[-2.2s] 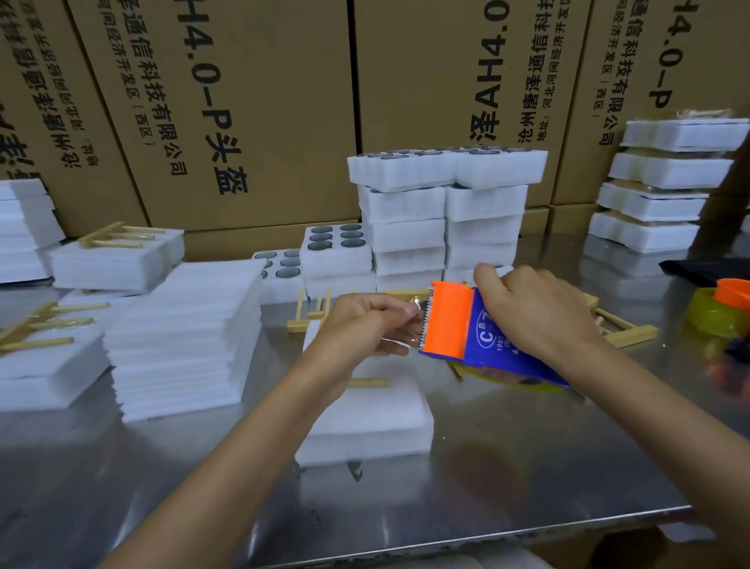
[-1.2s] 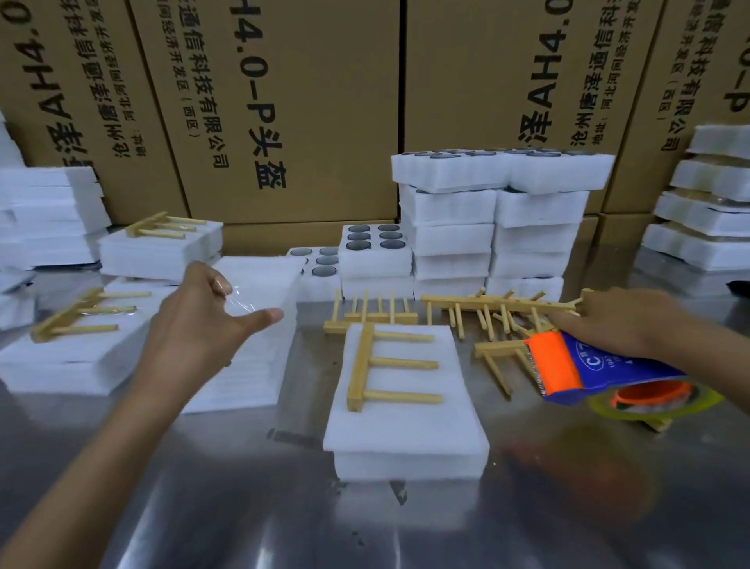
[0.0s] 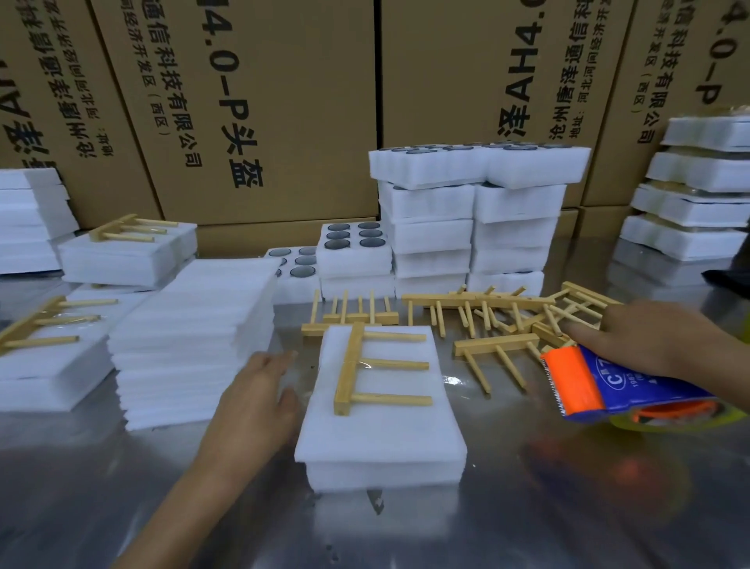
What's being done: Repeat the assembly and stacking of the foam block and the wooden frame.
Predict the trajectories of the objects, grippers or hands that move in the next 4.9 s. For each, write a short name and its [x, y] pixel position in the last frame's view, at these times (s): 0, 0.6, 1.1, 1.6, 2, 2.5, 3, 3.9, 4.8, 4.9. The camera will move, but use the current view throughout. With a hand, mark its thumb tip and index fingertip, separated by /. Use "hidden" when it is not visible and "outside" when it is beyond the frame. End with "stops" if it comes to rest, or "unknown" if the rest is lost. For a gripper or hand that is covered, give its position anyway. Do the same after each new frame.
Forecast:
orange and blue tape dispenser: [627, 385] [605, 400] [614, 396] [596, 411] stops
foam block with cover sheet and wooden frame: [382, 406] [382, 406] [382, 406] [382, 406] [382, 406] [387, 407] [381, 368] [88, 213] [36, 311] [36, 311]
left hand: [293, 382]/[292, 345] [521, 379]/[527, 386] [526, 357]/[538, 357] [504, 350]/[539, 330] [391, 307]/[409, 278] [333, 358]/[342, 354] [331, 341]/[327, 307] [2, 211]/[11, 221] [100, 258]/[44, 220] [164, 242]/[137, 220]
right hand: [567, 340]/[568, 328] [554, 330]/[591, 352] [574, 327]/[613, 363] [535, 375]/[540, 333] [524, 385]/[523, 393] [451, 388]/[456, 394] [462, 325]/[408, 334] [329, 347]/[347, 326] [354, 359]/[345, 356] [355, 359]/[346, 357]

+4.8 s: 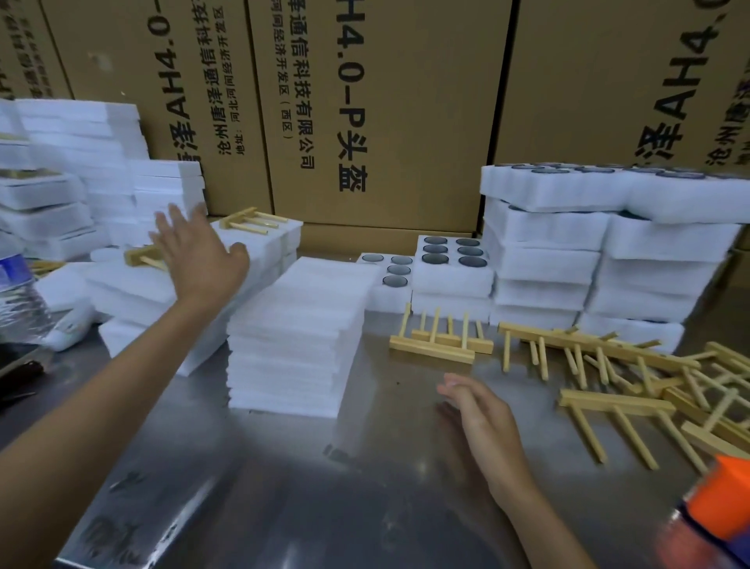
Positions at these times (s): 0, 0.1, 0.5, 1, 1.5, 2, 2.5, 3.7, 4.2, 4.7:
foam block holding six cups: [452, 264] [452, 264] [459, 263] [448, 228] [492, 373] [485, 417] [519, 434] [535, 561] stops
thin white foam sheet: hidden hidden hidden hidden hidden [323, 282] [459, 363] [489, 396] [558, 487] [558, 487]
wooden three-peg frame: [431, 345] [431, 345] [431, 345] [431, 345] [431, 345] [431, 345] hidden [429, 281] [475, 358] [465, 362]
left hand: [232, 247]/[196, 209] [285, 239]/[266, 216] [442, 283]/[441, 253] [433, 259]/[433, 230] [480, 437]/[474, 399] [341, 312]/[320, 303] [495, 382]/[498, 368] [400, 311]/[398, 308] [441, 321]/[462, 313] [437, 359]/[443, 318]
right hand: [447, 387]/[438, 382] [448, 387]/[439, 382] [447, 384]/[440, 378] [460, 377]/[448, 376] [575, 375]/[540, 369] [518, 414]/[534, 379] [532, 401]/[534, 379] [515, 412]/[520, 385] [517, 421]/[522, 379] [523, 420]/[528, 372]

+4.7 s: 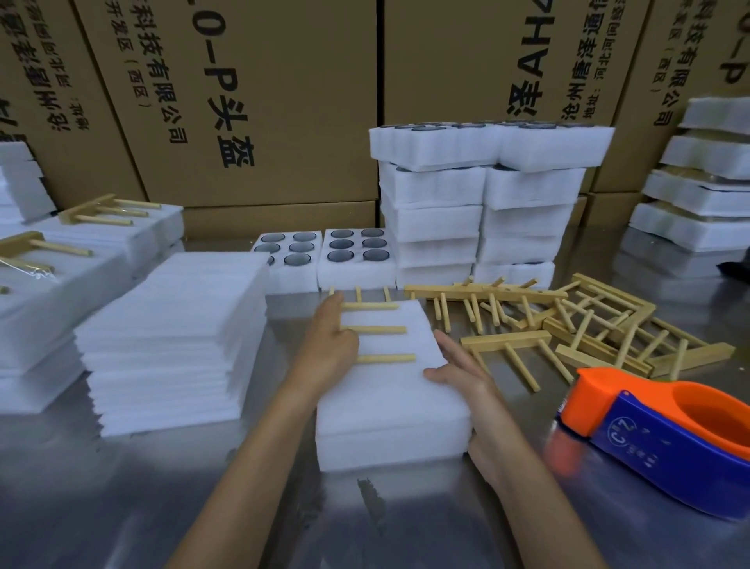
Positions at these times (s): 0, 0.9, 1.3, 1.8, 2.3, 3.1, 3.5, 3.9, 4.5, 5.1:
orange and blue tape dispenser: [659, 434] [659, 434] [640, 421] [611, 362] [560, 344] [583, 376] [575, 379] [573, 380] [649, 398] [620, 405]
wooden three-peg frame: [366, 331] [399, 377] [445, 377] stops
left hand: [340, 333]/[343, 290] [393, 354]/[362, 320] [413, 344]/[418, 293] [514, 370]/[559, 365] [455, 345]/[486, 359] [287, 354]/[286, 368] [339, 407]/[344, 385] [443, 305]/[465, 295] [495, 361]/[490, 358] [553, 377]/[545, 390]
right hand: [423, 375]/[425, 329] [544, 404]/[520, 387] [731, 382]/[708, 405] [733, 289]/[691, 354] [580, 257]/[620, 332] [539, 307]/[576, 342] [529, 308]/[566, 343] [532, 306]/[566, 342] [610, 319]/[646, 342] [583, 325]/[622, 345]

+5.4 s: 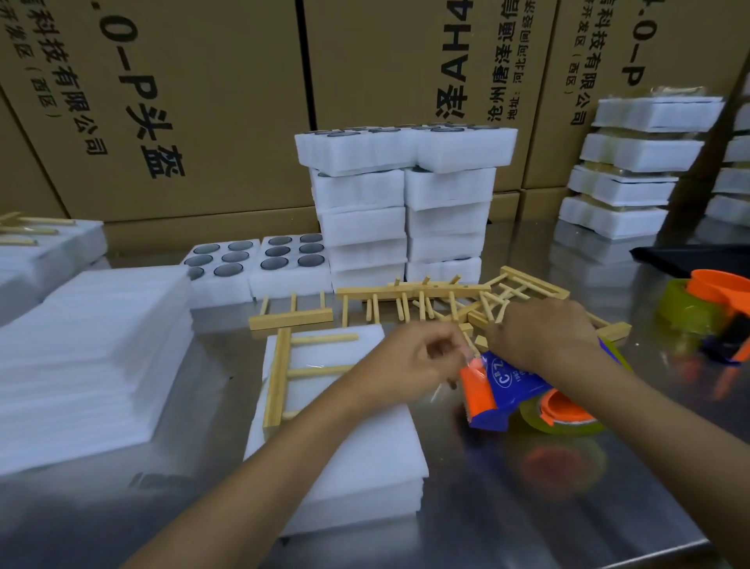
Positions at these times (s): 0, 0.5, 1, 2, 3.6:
orange and blue tape dispenser: [533, 389] [569, 375] [546, 401] [581, 414] [581, 414]
foam block holding six cups: [355, 504] [355, 504] [355, 504] [355, 504] [295, 399]
thin white foam sheet: [352, 434] [352, 434] [352, 434] [352, 434] [288, 362]
wooden three-peg frame: [295, 374] [295, 374] [295, 374] [295, 374] [215, 328]
left hand: [466, 355]/[469, 366] [451, 352]/[465, 364] [444, 370]/[465, 376] [285, 311]/[302, 287] [227, 325]/[275, 328]
right hand: [487, 317]/[513, 331] [588, 313]/[601, 356] [565, 386]/[578, 366] [448, 445]/[438, 438] [333, 375]/[319, 365]

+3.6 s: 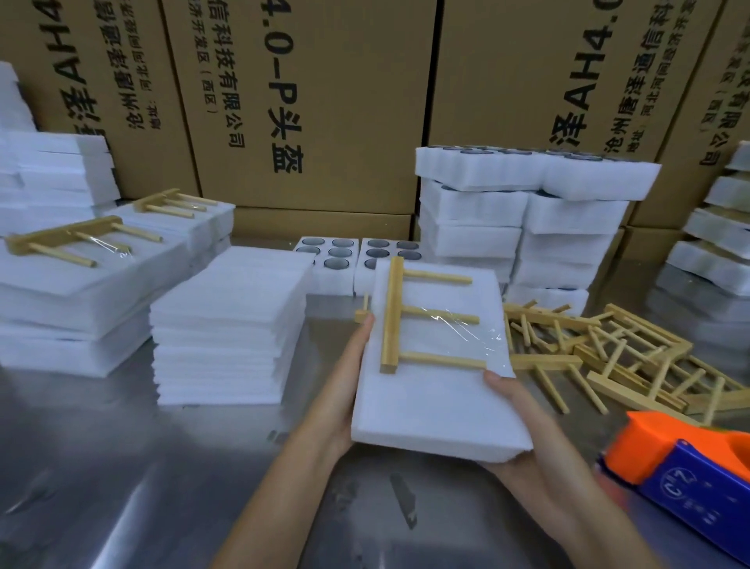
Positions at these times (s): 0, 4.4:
foam block holding six cups: [438, 393] [171, 205]
foam block holding six cups: [325, 262] [440, 397]
thin white foam sheet: [436, 358] [175, 181]
thin white foam sheet: [240, 282] [303, 228]
wooden three-peg frame: [415, 314] [177, 163]
right hand: [485, 379]/[458, 366] [364, 244]/[349, 233]

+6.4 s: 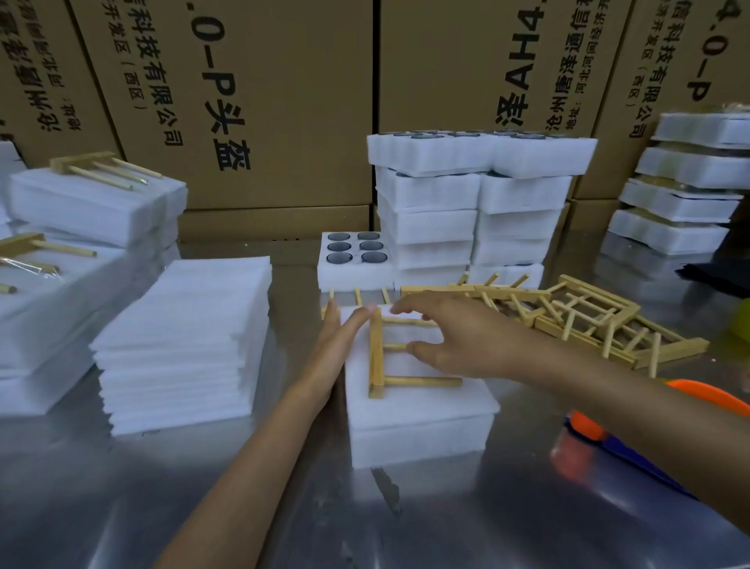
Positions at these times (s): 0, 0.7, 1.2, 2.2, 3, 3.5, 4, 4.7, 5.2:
orange and blue tape dispenser: [656, 432] [656, 432] [656, 432] [619, 378] [541, 319] [573, 363] [624, 355] [584, 376] [585, 377]
foam block holding six cups: [420, 436] [422, 442] [454, 479] [458, 486] stops
thin white foam sheet: [420, 381] [423, 381] [451, 407] [465, 416] stops
wooden three-peg frame: [393, 351] [404, 353] [436, 378] [446, 385] stops
left hand: [379, 303]/[352, 292] [385, 322]/[383, 316] [400, 335]/[415, 336] [544, 367]/[539, 301] [489, 279]/[494, 289] [542, 322]/[533, 331] [299, 280]/[303, 290] [361, 407]/[349, 414] [377, 341]/[369, 296]
right hand: [409, 344]/[387, 314] [444, 354]/[435, 358] [469, 375]/[460, 373] [684, 320]/[679, 331] [532, 242]/[533, 280] [568, 296]/[556, 330] [579, 292]/[583, 316] [536, 313]/[569, 344] [544, 311]/[576, 343]

